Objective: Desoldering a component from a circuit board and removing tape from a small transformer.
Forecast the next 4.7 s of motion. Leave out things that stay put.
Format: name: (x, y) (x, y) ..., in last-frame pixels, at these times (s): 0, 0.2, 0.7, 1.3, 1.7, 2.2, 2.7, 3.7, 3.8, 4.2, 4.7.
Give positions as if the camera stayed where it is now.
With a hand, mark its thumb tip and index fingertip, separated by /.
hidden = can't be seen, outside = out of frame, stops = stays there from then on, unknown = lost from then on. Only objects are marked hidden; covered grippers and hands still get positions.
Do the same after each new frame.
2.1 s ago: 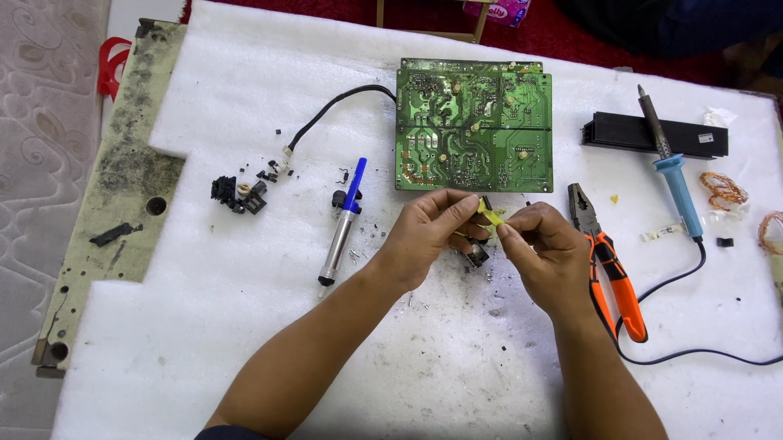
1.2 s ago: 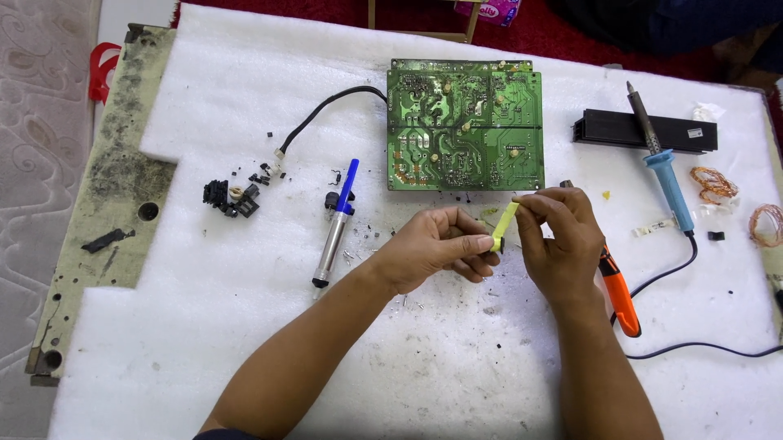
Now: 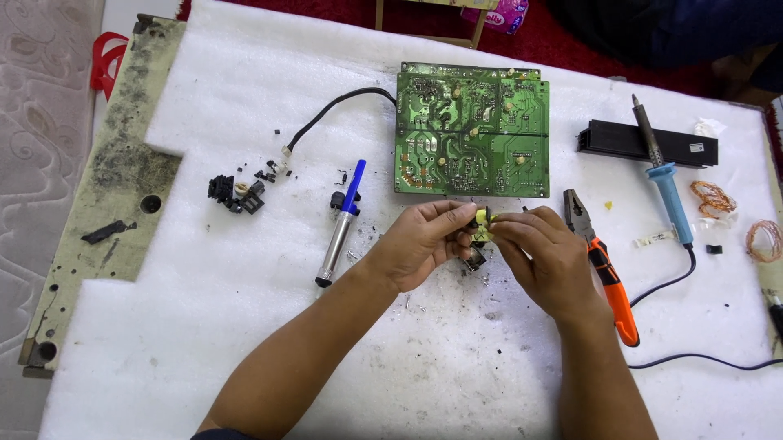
small black transformer with copper winding: (480, 221) (486, 232) (491, 241) (483, 231) (472, 214) (479, 223) (489, 222) (490, 221) (488, 221) (483, 222) (491, 226)
strip of yellow tape: (483, 226) (496, 215) (493, 235) (496, 229) (484, 224) (490, 223) hidden hidden hidden (488, 230) hidden
left hand: (471, 208)/(481, 210) (481, 220)/(486, 209) (483, 241)/(489, 211) (483, 223)/(477, 201) (458, 198)/(464, 195) (466, 203)/(475, 206) (493, 237)/(492, 203) (491, 236)/(489, 208) (484, 222)/(485, 208) (469, 210)/(479, 213) (493, 241)/(489, 205)
right hand: (493, 232)/(489, 224) (501, 223)/(498, 218) (512, 241)/(504, 241) (504, 236)/(531, 233) (488, 241)/(501, 235) (490, 235)/(496, 211) (498, 230)/(494, 235) (499, 230)/(497, 229) (494, 232)/(493, 229) (496, 237)/(492, 225) (501, 230)/(495, 217)

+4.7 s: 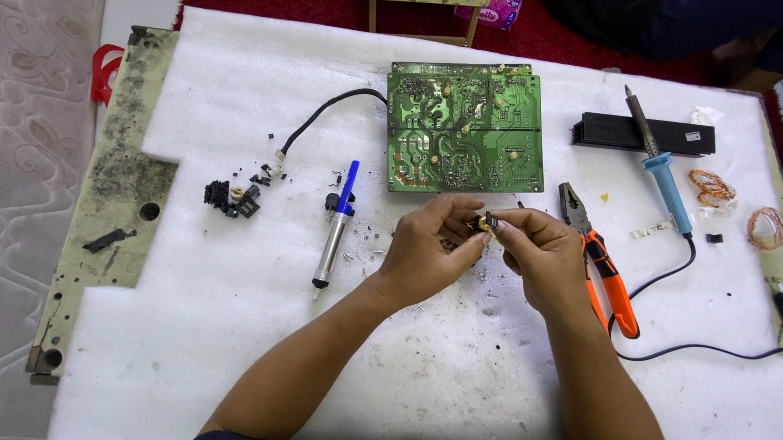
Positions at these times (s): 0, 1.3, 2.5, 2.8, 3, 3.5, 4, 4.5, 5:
small black transformer with copper winding: (485, 222) (443, 178) (478, 209) (485, 215) (488, 215) (493, 215) (485, 211) (485, 210) (491, 215)
strip of yellow tape: hidden (509, 214) (499, 259) stops
left hand: (487, 238)/(481, 201) (431, 176)/(445, 173) (468, 219)/(477, 200) (475, 224)/(482, 202) (477, 226)/(482, 202) (481, 226)/(484, 202) (477, 221)/(478, 199) (479, 225)/(478, 197) (476, 218)/(486, 199)
right hand: (495, 226)/(489, 213) (510, 220)/(510, 211) (537, 227)/(534, 216) (500, 227)/(496, 223) (498, 222)/(496, 221) (501, 224)/(496, 224) (498, 221)/(494, 222) (491, 218)/(491, 218) (493, 227)/(490, 227)

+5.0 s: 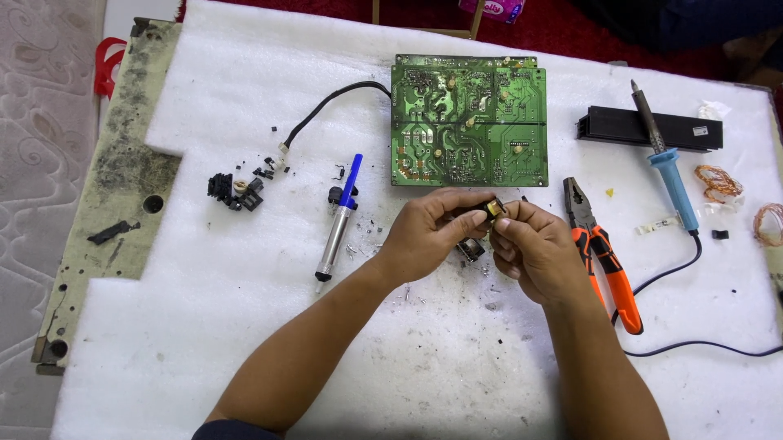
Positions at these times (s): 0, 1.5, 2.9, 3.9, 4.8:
small black transformer with copper winding: (494, 209) (446, 178) (478, 206) (421, 159) (414, 164)
orange and black pliers: (596, 247) (593, 237) (492, 225) (475, 227) (471, 231)
left hand: (479, 212)/(489, 193) (451, 186)/(442, 165) (469, 210)/(478, 193) (425, 170)/(424, 144) (422, 175)/(415, 156)
right hand: (496, 222)/(494, 222) (587, 235)/(587, 213) (484, 262)/(478, 245) (484, 257)/(485, 240) (467, 262)/(468, 239)

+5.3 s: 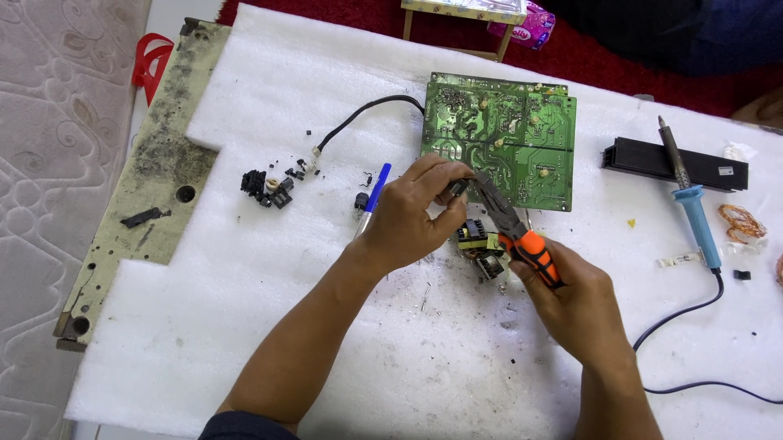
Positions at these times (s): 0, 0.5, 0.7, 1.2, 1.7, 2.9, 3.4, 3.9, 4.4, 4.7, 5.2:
small black transformer with copper winding: (459, 187) (451, 170) (452, 164) (473, 187) (491, 211) (502, 225) (506, 229) (514, 234) (497, 215) stops
orange and black pliers: (520, 237) (523, 246) (539, 255) (615, 236) (604, 247) (629, 247) stops
left hand: (458, 194)/(471, 171) (448, 184)/(459, 154) (450, 179)/(458, 152) (474, 202)/(470, 168) (492, 220)/(486, 201) (495, 222)/(499, 216) (500, 233)/(500, 223) (506, 241)/(515, 223) (489, 209)/(498, 212) stops
right hand: (518, 269)/(525, 246) (528, 278)/(532, 249) (547, 279)/(545, 247) (620, 251)/(616, 265) (613, 238)/(612, 248) (517, 264)/(512, 257) (568, 247)/(555, 243) (538, 228)/(542, 215) (535, 271)/(529, 262) (517, 277)/(510, 270) (527, 266)/(520, 259)

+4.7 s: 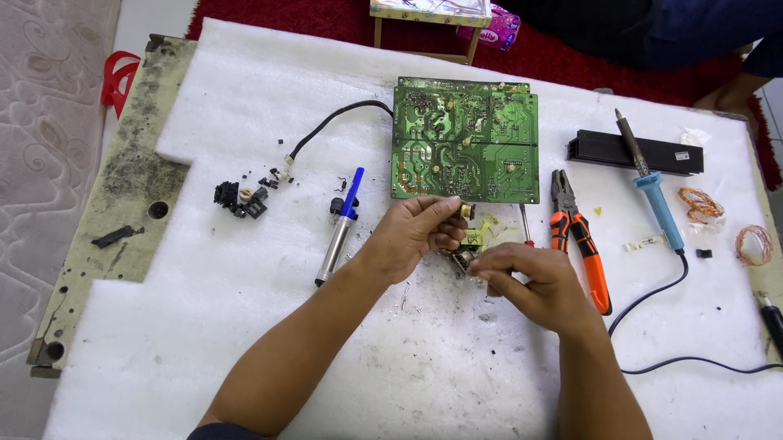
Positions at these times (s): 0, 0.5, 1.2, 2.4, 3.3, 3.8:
small black transformer with copper winding: (465, 211) (462, 207) (475, 226) (484, 238) (469, 224) (480, 241)
left hand: (454, 203)/(464, 209) (456, 203)/(462, 209) (465, 219)/(469, 221) (474, 232)/(485, 226) (458, 213)/(463, 220) (475, 235)/(484, 237)
right hand: (484, 270)/(477, 264) (493, 258)/(485, 253) (524, 245)/(520, 198) (499, 240)/(498, 222) (527, 245)/(530, 243) (493, 254)/(487, 246)

